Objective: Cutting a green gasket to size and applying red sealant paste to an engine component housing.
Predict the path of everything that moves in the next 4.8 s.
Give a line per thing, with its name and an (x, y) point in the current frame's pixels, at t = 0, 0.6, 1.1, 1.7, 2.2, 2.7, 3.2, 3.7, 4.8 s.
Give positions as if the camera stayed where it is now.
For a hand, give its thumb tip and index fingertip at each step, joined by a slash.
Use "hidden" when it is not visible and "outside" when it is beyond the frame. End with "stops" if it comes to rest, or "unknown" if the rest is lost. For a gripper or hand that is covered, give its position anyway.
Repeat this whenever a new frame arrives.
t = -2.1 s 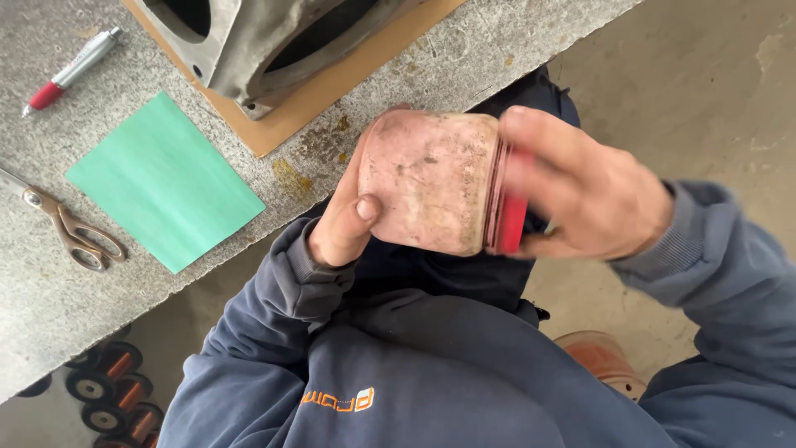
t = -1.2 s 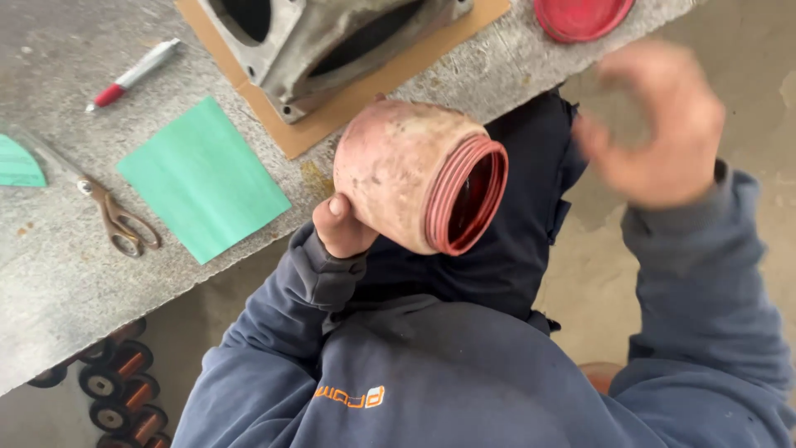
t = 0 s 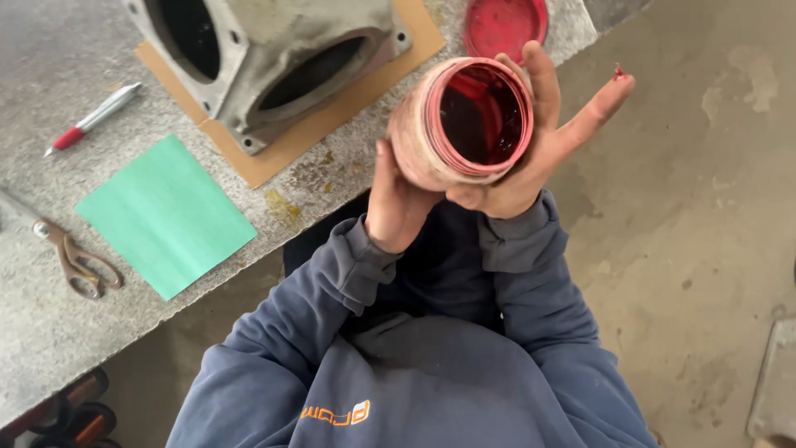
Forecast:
pinkish plastic jar of red sealant: (458, 124) (462, 30) stops
left hand: (370, 144)/(427, 113) (309, 216)/(320, 187) (320, 210)/(321, 189) (329, 215)/(324, 197) (328, 211)/(322, 192) (333, 214)/(328, 194) (332, 210)/(325, 194) (327, 207)/(329, 188) (329, 205)/(329, 185)
right hand: (455, 181)/(623, 88) (396, 154)/(476, 95) (262, 131)/(281, 47) (244, 141)/(261, 59) (243, 148)/(242, 79) (268, 137)/(305, 49) (242, 147)/(250, 64) (402, 113)/(421, 38) (501, 104)/(499, 8)

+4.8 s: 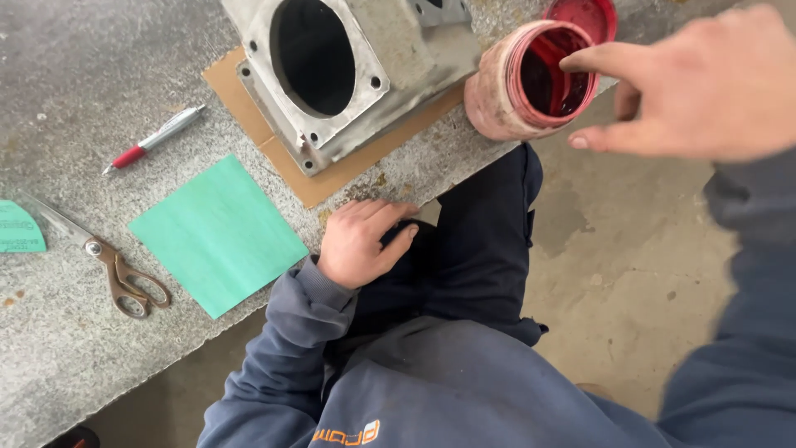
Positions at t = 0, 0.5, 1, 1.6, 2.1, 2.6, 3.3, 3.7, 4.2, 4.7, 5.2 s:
left hand: (411, 231)/(411, 213) (403, 235)/(395, 221) stops
right hand: (589, 155)/(591, 78) (376, 217)/(408, 118) (361, 212)/(379, 134) (362, 198)/(364, 137) (374, 190)/(390, 126) (360, 187)/(372, 138) (382, 217)/(402, 141) (356, 239)/(362, 163) (346, 219)/(353, 147) (346, 211)/(343, 156) (349, 201)/(345, 152)

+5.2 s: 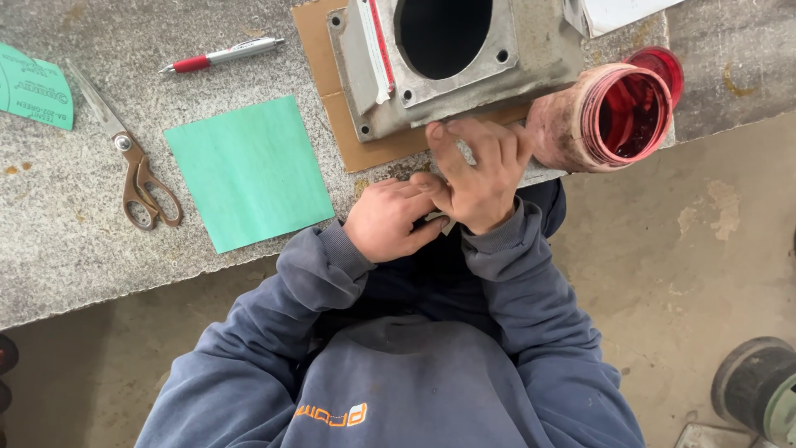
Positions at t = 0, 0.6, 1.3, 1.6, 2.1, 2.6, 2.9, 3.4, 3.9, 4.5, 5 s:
left hand: (438, 227)/(441, 210) (444, 221)/(450, 205) (451, 229)/(457, 210) (436, 229)/(443, 211) (405, 253)/(403, 237) (413, 248)/(402, 239) (410, 247)/(410, 233) (412, 245)/(416, 231) stops
right hand: (413, 174)/(432, 125) (611, 201)/(629, 136) (645, 204)/(669, 145) (478, 240)/(521, 164) (388, 198)/(429, 129) (393, 190)/(439, 123) (404, 198)/(446, 134) (409, 188)/(456, 124) (418, 180)/(467, 118) (436, 173)/(489, 112) (453, 166)/(510, 108)

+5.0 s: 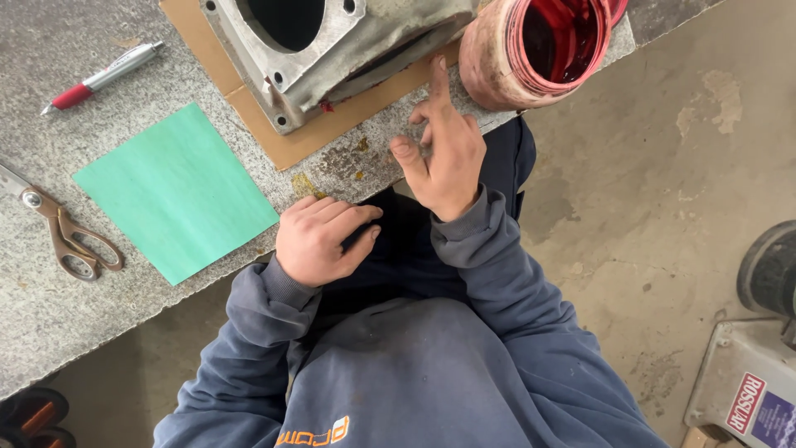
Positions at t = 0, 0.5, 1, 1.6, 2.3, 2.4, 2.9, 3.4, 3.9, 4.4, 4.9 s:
right hand: (391, 144)/(438, 63) (401, 129)/(453, 47) (410, 122)/(473, 35) (501, 132)/(538, 75) (372, 155)/(354, 103) (379, 149)/(352, 92) (383, 136)/(348, 96) (380, 131)/(343, 96) (384, 120)/(351, 85) (330, 164)/(314, 102) (350, 162)/(342, 106)

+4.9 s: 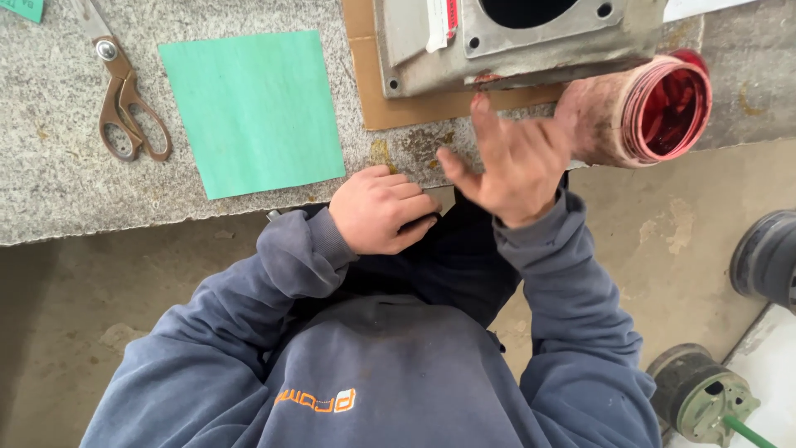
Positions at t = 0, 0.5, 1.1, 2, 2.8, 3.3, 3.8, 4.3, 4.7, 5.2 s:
right hand: (442, 150)/(485, 97) (466, 130)/(479, 92) (472, 138)/(470, 101) (480, 136)/(481, 101) (457, 154)/(464, 113) (487, 131)/(475, 95) (493, 134)/(477, 104) (495, 136)/(478, 104) (500, 143)/(481, 107) (499, 143)/(481, 110)

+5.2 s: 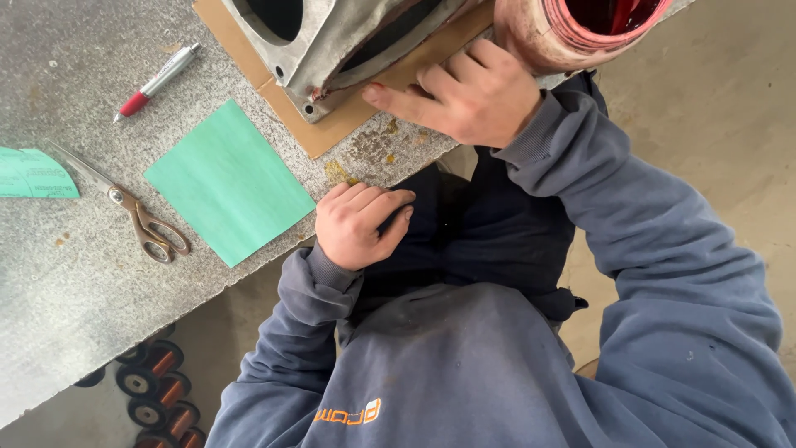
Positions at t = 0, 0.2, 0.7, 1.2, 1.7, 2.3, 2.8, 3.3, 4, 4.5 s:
left hand: (407, 210)/(410, 197) (409, 209)/(410, 198) (408, 207)/(409, 195) (504, 128)/(450, 18) (498, 139)/(493, 81) (394, 198)/(397, 176) (397, 196)/(401, 175) (397, 198)/(401, 176) (397, 198)/(402, 180) (394, 201)/(398, 182)
right hand: (431, 93)/(375, 83) (433, 91)/(376, 81) (432, 113)/(383, 98) (696, 141)/(719, 71) (468, 154)/(478, 107) (403, 83)/(339, 73) (408, 68)/(348, 55) (396, 69)/(379, 18) (417, 60)/(416, 1) (385, 82)/outside

